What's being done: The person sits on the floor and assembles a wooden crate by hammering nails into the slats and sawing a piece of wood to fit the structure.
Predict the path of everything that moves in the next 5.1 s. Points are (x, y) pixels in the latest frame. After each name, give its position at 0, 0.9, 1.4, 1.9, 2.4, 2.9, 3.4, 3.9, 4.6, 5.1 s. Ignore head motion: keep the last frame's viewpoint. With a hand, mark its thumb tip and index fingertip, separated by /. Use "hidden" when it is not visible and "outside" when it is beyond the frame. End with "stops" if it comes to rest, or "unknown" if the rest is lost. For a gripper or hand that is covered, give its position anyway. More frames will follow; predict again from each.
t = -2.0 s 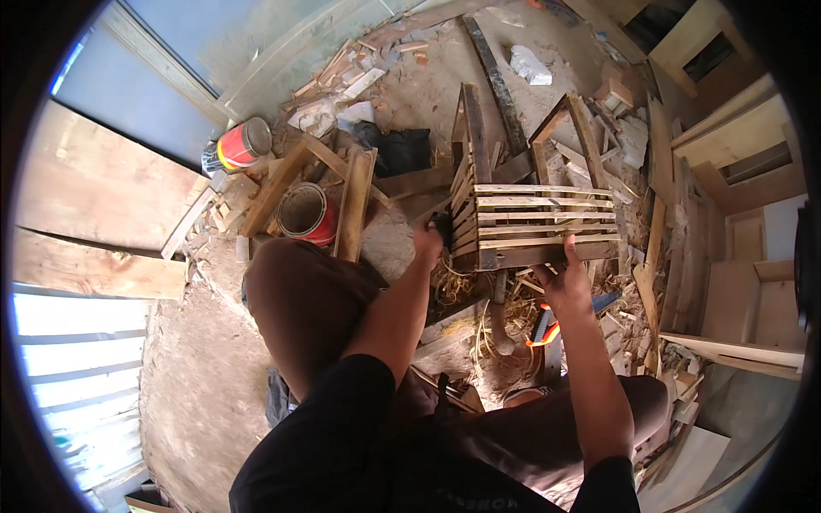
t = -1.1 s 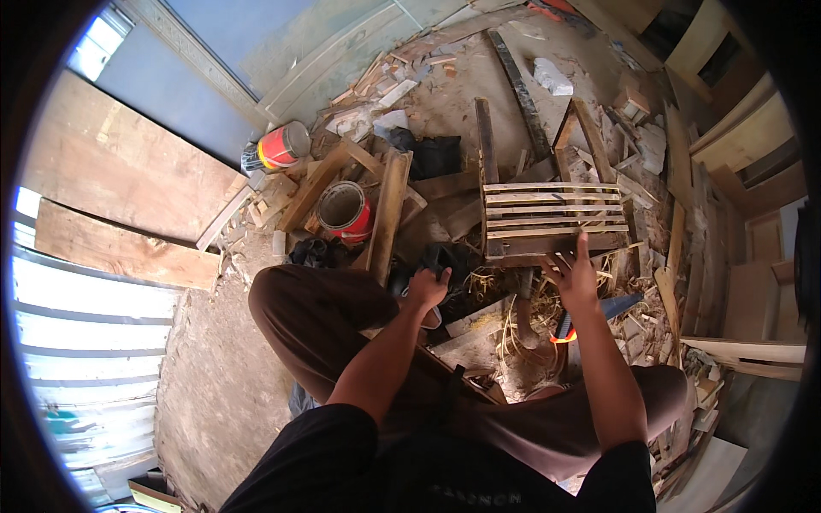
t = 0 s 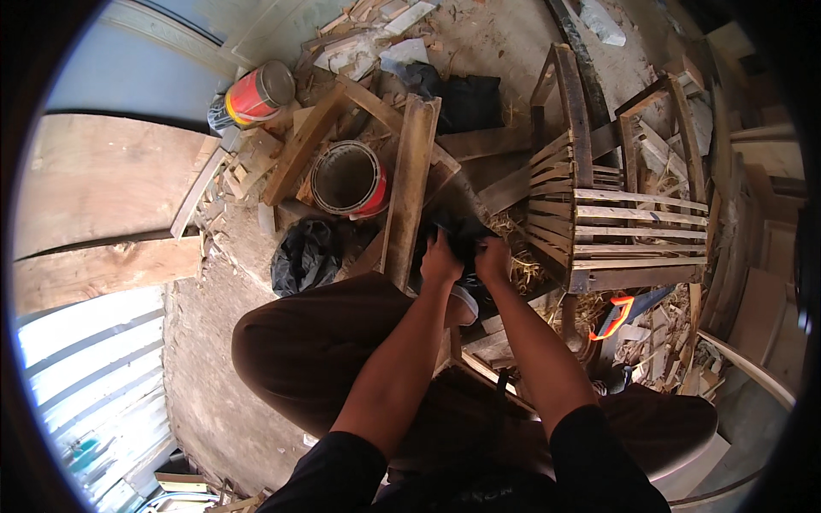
left hand: (459, 258)/(442, 223) (456, 247)/(446, 229) (449, 234)/(438, 228) (451, 238)/(441, 219) (471, 239)/(469, 230) (460, 229)/(458, 223) (458, 225)/(454, 218) (462, 224)/(454, 221) (471, 230)/(477, 225) (467, 234)/(472, 226)
right hand: (478, 247)/(479, 240) (475, 243)/(477, 240) (476, 253)/(476, 249) (479, 265)/(491, 245) (485, 266)/(490, 263) (476, 271)/(483, 263) (469, 268)/(477, 262) (474, 258)/(480, 253) (485, 256)/(473, 251) (485, 259)/(474, 250)

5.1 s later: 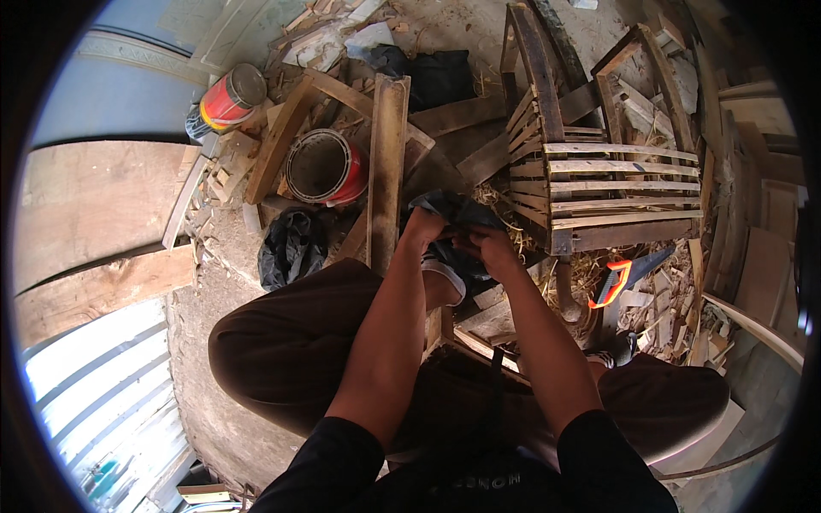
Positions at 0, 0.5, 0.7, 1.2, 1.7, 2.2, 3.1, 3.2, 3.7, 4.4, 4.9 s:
black plastic bag: (458, 217) (456, 218) (459, 218) (457, 220) (441, 201) (449, 203) (442, 190) (442, 190) (447, 195) (444, 202) (444, 203)
left hand: (449, 210)/(454, 201) (447, 217)/(448, 203) (449, 218)/(451, 201) (435, 197)/(429, 191) (415, 190)/(412, 184) (422, 183)/(419, 189) (417, 167)/(422, 188) (417, 166)/(419, 185) (421, 181)/(423, 187) (424, 193)/(429, 185) (425, 189)/(428, 185)
right hand: (471, 233)/(459, 226) (466, 234)/(462, 230) (467, 235)/(464, 231) (478, 230)/(481, 234) (454, 215)/(466, 210) (471, 217)/(467, 204) (440, 214)/(435, 191) (441, 213)/(432, 192) (435, 212)/(426, 198) (451, 221)/(442, 208) (461, 214)/(456, 206)

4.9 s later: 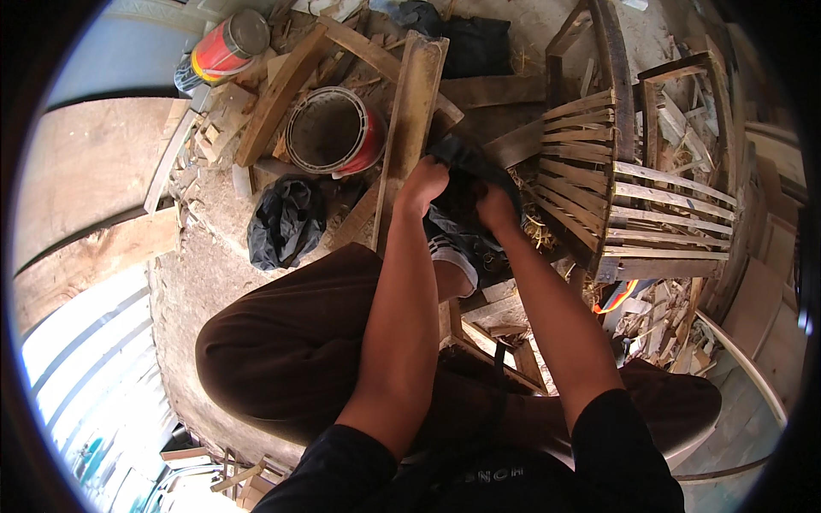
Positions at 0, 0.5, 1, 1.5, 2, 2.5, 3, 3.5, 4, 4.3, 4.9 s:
black plastic bag: (470, 190) (470, 183) (474, 186) (488, 209) (496, 245) stops
left hand: (443, 166)/(444, 161) (445, 157)/(442, 157) (439, 162)/(446, 162) (462, 185)/(463, 180) (474, 188)/(476, 186) (483, 192)/(485, 187) (479, 196)/(481, 190) (472, 205)/(472, 199) (449, 162)/(474, 165) (438, 171)/(471, 165) (406, 165)/(441, 148)
right hand: (474, 195)/(469, 185) (457, 192)/(456, 179) (465, 192)/(464, 191) (473, 193)/(464, 195) (493, 198)/(478, 198) (497, 204)/(484, 201) (492, 206)/(483, 205) (477, 209)/(473, 208) (487, 200)/(481, 194) (481, 210)/(479, 187) (494, 213)/(491, 194)

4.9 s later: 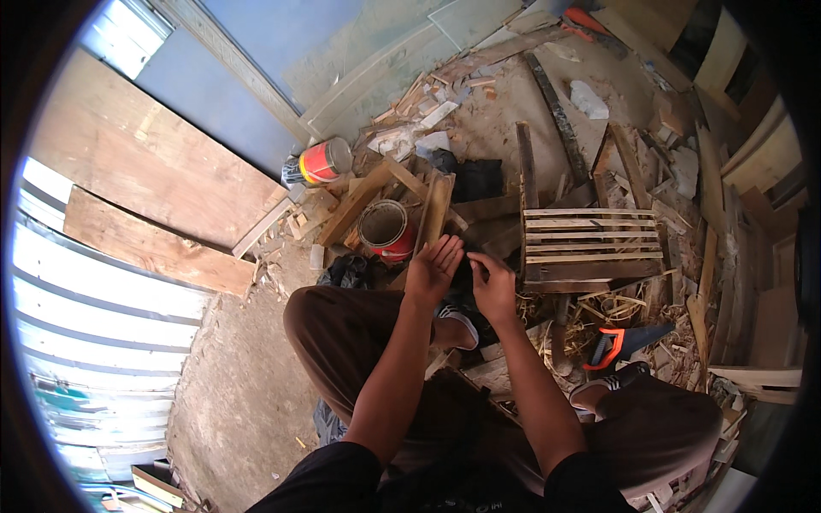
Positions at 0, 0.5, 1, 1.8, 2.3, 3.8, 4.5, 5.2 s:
small metal nail: (466, 255) (475, 249) (472, 253) (482, 259) (480, 269) (467, 282) (614, 178) (643, 199)
left hand: (426, 241)/(448, 236) (441, 241)/(464, 235) (444, 241)/(468, 237) (463, 261)/(465, 247) (462, 268)/(467, 260) (465, 276)/(460, 278) (617, 184)/(608, 180) (641, 199)/(641, 196)
right hand: (474, 266)/(472, 254) (479, 258)/(478, 245) (478, 257)/(480, 253) (486, 259)/(489, 257) (484, 269)/(487, 268) (477, 281)/(480, 280) (702, 198)/(701, 200) (656, 212)/(658, 207)

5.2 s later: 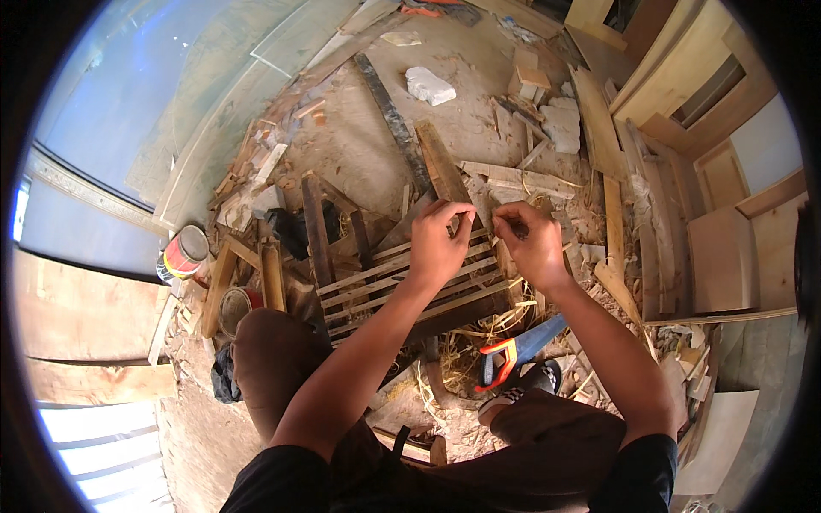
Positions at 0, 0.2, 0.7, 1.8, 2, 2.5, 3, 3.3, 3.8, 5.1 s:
orange-handled hand saw: (520, 350) (520, 350) (520, 350) (520, 350) (520, 350) (520, 350) (520, 350) (530, 343) (521, 348) (544, 360)
small metal nail: (476, 212) (481, 217) (482, 222) (479, 227) (481, 227) (487, 229) (489, 229) (488, 230) (481, 228) (492, 235)
left hand: (472, 213)/(472, 208) (473, 219)/(474, 213) (474, 219)/(474, 213) (477, 234)/(478, 221) (476, 233)/(477, 222) (478, 230)/(478, 224) (479, 231)/(480, 224) (480, 228)/(480, 222) (474, 229)/(473, 222) (489, 236)/(488, 230)
right hand: (499, 220)/(501, 212) (493, 226)/(493, 215) (495, 231)/(493, 223) (491, 237)/(485, 227) (490, 238)/(484, 228) (515, 229)/(515, 229) (477, 340)/(480, 336) (472, 331)/(473, 328) (464, 338)/(466, 330) (512, 376)/(520, 359)

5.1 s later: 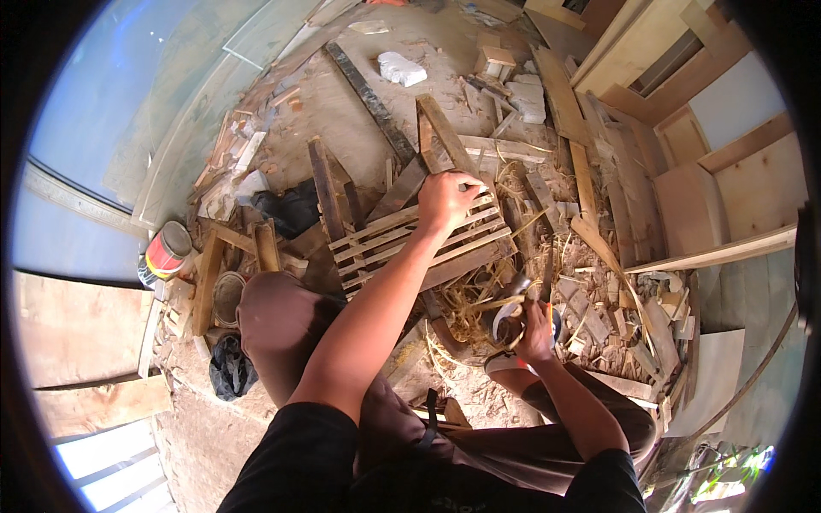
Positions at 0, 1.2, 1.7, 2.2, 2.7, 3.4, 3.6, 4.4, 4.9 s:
orange-handled hand saw: (544, 301) (522, 300) stops
claw hammer: (517, 287) (567, 221) (563, 187) (517, 181) (527, 172) (527, 167) (519, 179) (529, 169) (538, 161)
left hand: (483, 188)/(481, 184) (483, 190)/(479, 186) (485, 193)/(480, 188) (480, 195)/(475, 188) (483, 196)/(479, 189) (482, 198)/(478, 189) (480, 199)/(477, 190) (476, 201)/(470, 195) (475, 201)/(468, 195)
right hand: (517, 321)/(523, 302) (570, 242)/(586, 207) (558, 212)/(567, 199) (518, 203)/(523, 193) (522, 195)/(525, 190) (524, 191)/(526, 185) (519, 201)/(523, 199) (523, 191)/(525, 181) (531, 181)/(530, 174)

